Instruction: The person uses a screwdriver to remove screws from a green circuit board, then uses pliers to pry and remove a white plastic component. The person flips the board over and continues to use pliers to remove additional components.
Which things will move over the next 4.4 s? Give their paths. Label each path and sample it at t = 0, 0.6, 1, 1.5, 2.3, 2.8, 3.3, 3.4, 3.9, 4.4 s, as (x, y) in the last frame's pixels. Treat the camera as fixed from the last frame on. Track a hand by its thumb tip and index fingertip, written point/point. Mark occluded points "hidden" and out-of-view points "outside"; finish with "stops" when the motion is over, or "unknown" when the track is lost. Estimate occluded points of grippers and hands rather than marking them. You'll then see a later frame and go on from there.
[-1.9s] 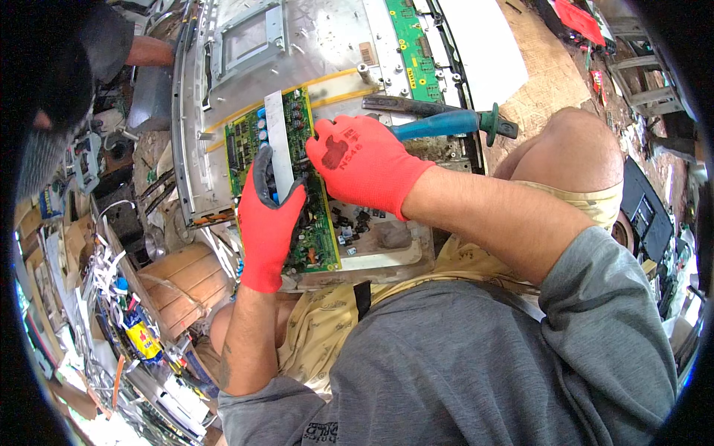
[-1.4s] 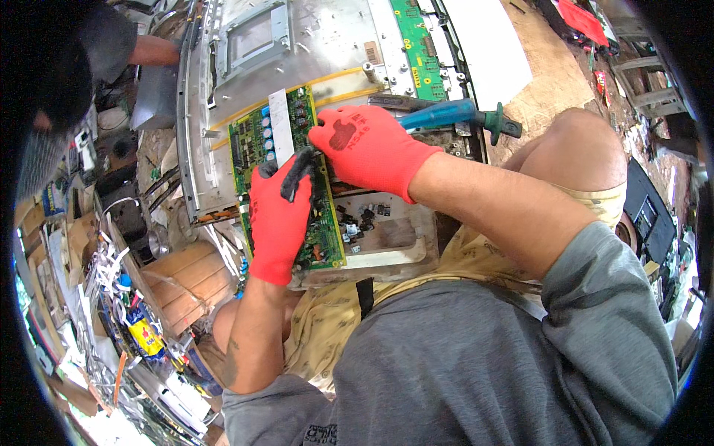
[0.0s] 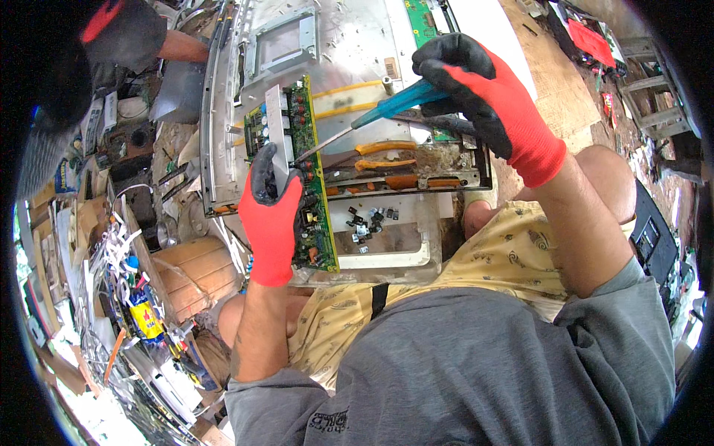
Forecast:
blue-handled screwdriver: (377, 114) (376, 135) (374, 147) (379, 143) (383, 146) (386, 145) (392, 146) (391, 150) (379, 156) (371, 156)
left hand: (296, 176)/(271, 148) (296, 181)/(271, 154) (293, 180)/(268, 151) (301, 179)/(272, 148) (303, 179)/(275, 151) (309, 182)/(279, 151) (316, 185)/(288, 153) (316, 185)/(288, 153) (305, 183)/(277, 152) (298, 184)/(272, 154)
right hand: (438, 59)/(421, 66) (426, 108)/(420, 117) (428, 138)/(409, 125) (433, 144)/(424, 133) (439, 141)/(426, 132) (446, 139)/(431, 121) (445, 137)/(439, 118) (442, 140)/(442, 127) (429, 159)/(421, 144) (420, 169)/(407, 138)

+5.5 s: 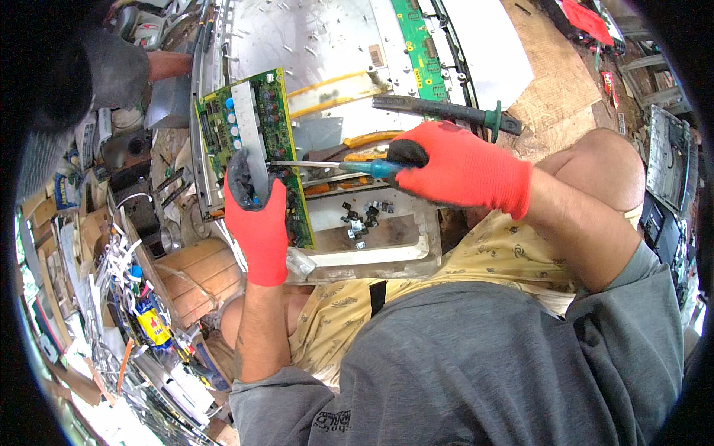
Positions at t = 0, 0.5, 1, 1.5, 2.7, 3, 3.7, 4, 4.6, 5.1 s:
green circuit board with metal heat sink: (257, 163) (261, 168) (265, 165) (265, 170) (279, 176) stops
blue-handled screwdriver: (357, 167) (359, 172) (363, 165) (359, 163) (370, 154) (370, 148) (383, 141) (385, 141) (391, 135) (405, 137)
left hand: (274, 179)/(243, 152) (276, 178)/(245, 153) (283, 178)/(259, 148) (282, 180)/(270, 149) (300, 183)/(290, 151) (300, 181)/(291, 149) (302, 180)/(295, 145) (300, 177)/(294, 150) (299, 176)/(296, 155) (293, 162)/(293, 153)
right hand: (397, 178)/(396, 160) (397, 175)/(406, 180) (407, 175)/(409, 153) (402, 169)/(399, 145) (413, 164)/(409, 143) (405, 155)/(391, 133) (369, 162)/(370, 147) (361, 156)/(362, 145) (353, 150)/(341, 141) (356, 148)/(351, 139)

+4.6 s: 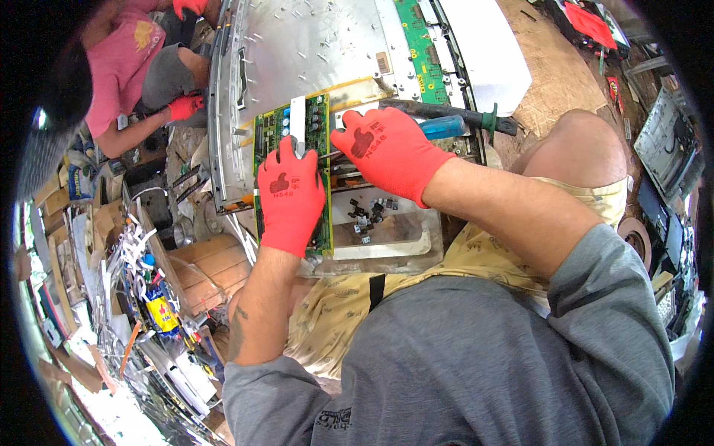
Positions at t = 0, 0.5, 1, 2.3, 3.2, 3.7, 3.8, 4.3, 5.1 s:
blue-handled screwdriver: (395, 136) (408, 138) (410, 138) (392, 154) (385, 171) (367, 240) (369, 234) (372, 133) (387, 178)
left hand: (310, 173)/(308, 154) (305, 160)/(305, 153) (303, 179)/(302, 139) (190, 227)/(173, 214) (163, 283)/(150, 287) (313, 223)/(323, 213) (295, 212)/(309, 206) (315, 190)/(273, 167) (325, 183)/(286, 162)
right hand: (360, 150)/(349, 141) (362, 148)/(358, 139) (369, 154)/(362, 147) (396, 158)/(387, 142) (382, 171)/(374, 159) (354, 243)/(359, 233) (366, 248)/(367, 236) (434, 143)/(417, 151) (429, 192)/(426, 173)

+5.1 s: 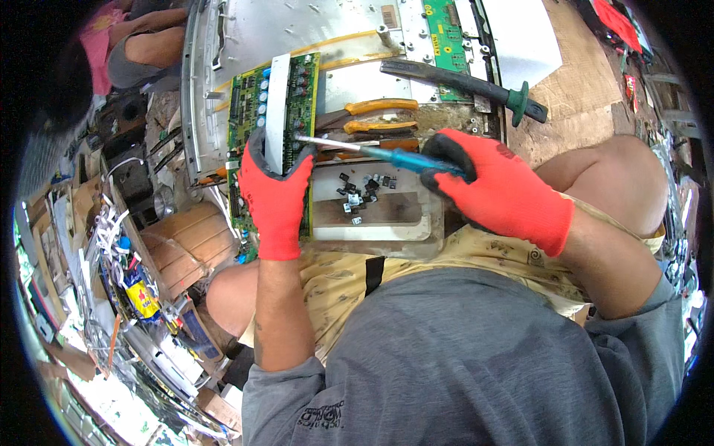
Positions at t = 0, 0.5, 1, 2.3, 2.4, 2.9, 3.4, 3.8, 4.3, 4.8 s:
blue-handled screwdriver: (387, 155) (374, 156) (376, 143) (372, 131) (381, 127) (382, 136) (385, 133) (385, 135) stops
left hand: (311, 154)/(265, 130) (305, 158)/(268, 136) (306, 157)/(269, 136) (310, 155)/(300, 131) (306, 157)/(299, 130) (310, 158)/(300, 133) (317, 153)/(300, 132) (319, 154)/(300, 131) (322, 156)/(297, 133) (321, 156)/(298, 136)
right hand: (438, 176)/(434, 152) (421, 170)/(420, 156) (418, 151)/(420, 155) (414, 128)/(425, 109) (444, 115)/(449, 130) (443, 136)/(435, 138) (449, 127)/(441, 118) (438, 131)/(439, 118) (429, 144)/(431, 113) (427, 142)/(438, 129)

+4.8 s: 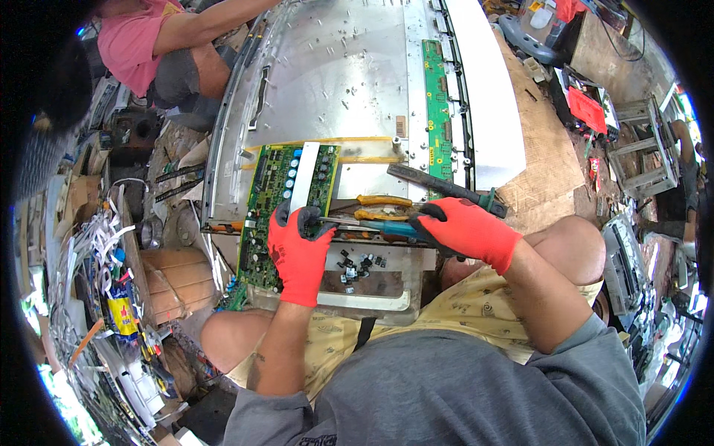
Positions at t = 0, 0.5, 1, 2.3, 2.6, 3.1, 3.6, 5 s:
left hand: (328, 232)/(312, 211) (329, 234)/(312, 210) (333, 233)/(315, 213) (319, 231)/(299, 197) (321, 231)/(316, 210) (323, 233)/(312, 213) (323, 230)/(311, 209) (320, 230)/(300, 195)
right hand: (416, 232)/(424, 222) (417, 237)/(420, 229) (414, 248)/(407, 217) (402, 238)/(400, 210) (405, 240)/(407, 209) (414, 242)/(412, 221) (417, 243)/(415, 221) (417, 249)/(409, 219)

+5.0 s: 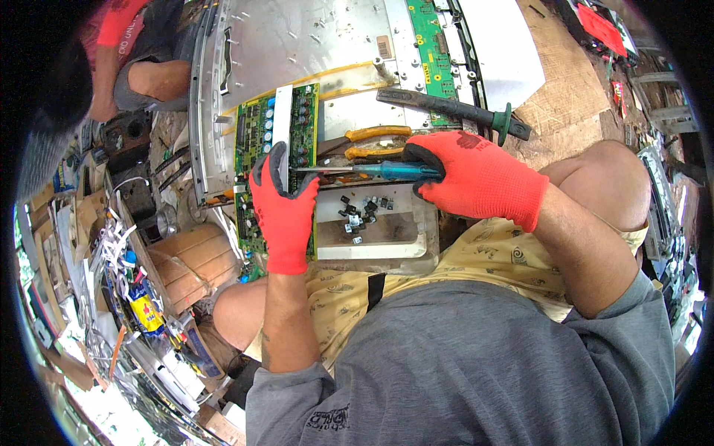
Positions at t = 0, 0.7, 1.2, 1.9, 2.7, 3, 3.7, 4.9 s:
blue-handled screwdriver: (374, 169) (372, 169) (372, 167) (374, 161) (374, 161) (368, 159) (381, 153) (382, 148)
left hand: (313, 179)/(282, 147) (313, 178)/(281, 148) (310, 180)/(303, 157) (314, 175)/(301, 158) (319, 175)/(302, 158) (309, 176)/(291, 151) (296, 180)/(282, 153) (296, 171)/(294, 155)
right hand: (424, 186)/(411, 150) (417, 185)/(411, 153) (413, 174)/(400, 142) (420, 174)/(413, 145) (405, 178)/(390, 145) (399, 170)/(376, 148) (359, 173)/(351, 156) (328, 169)/(318, 159)

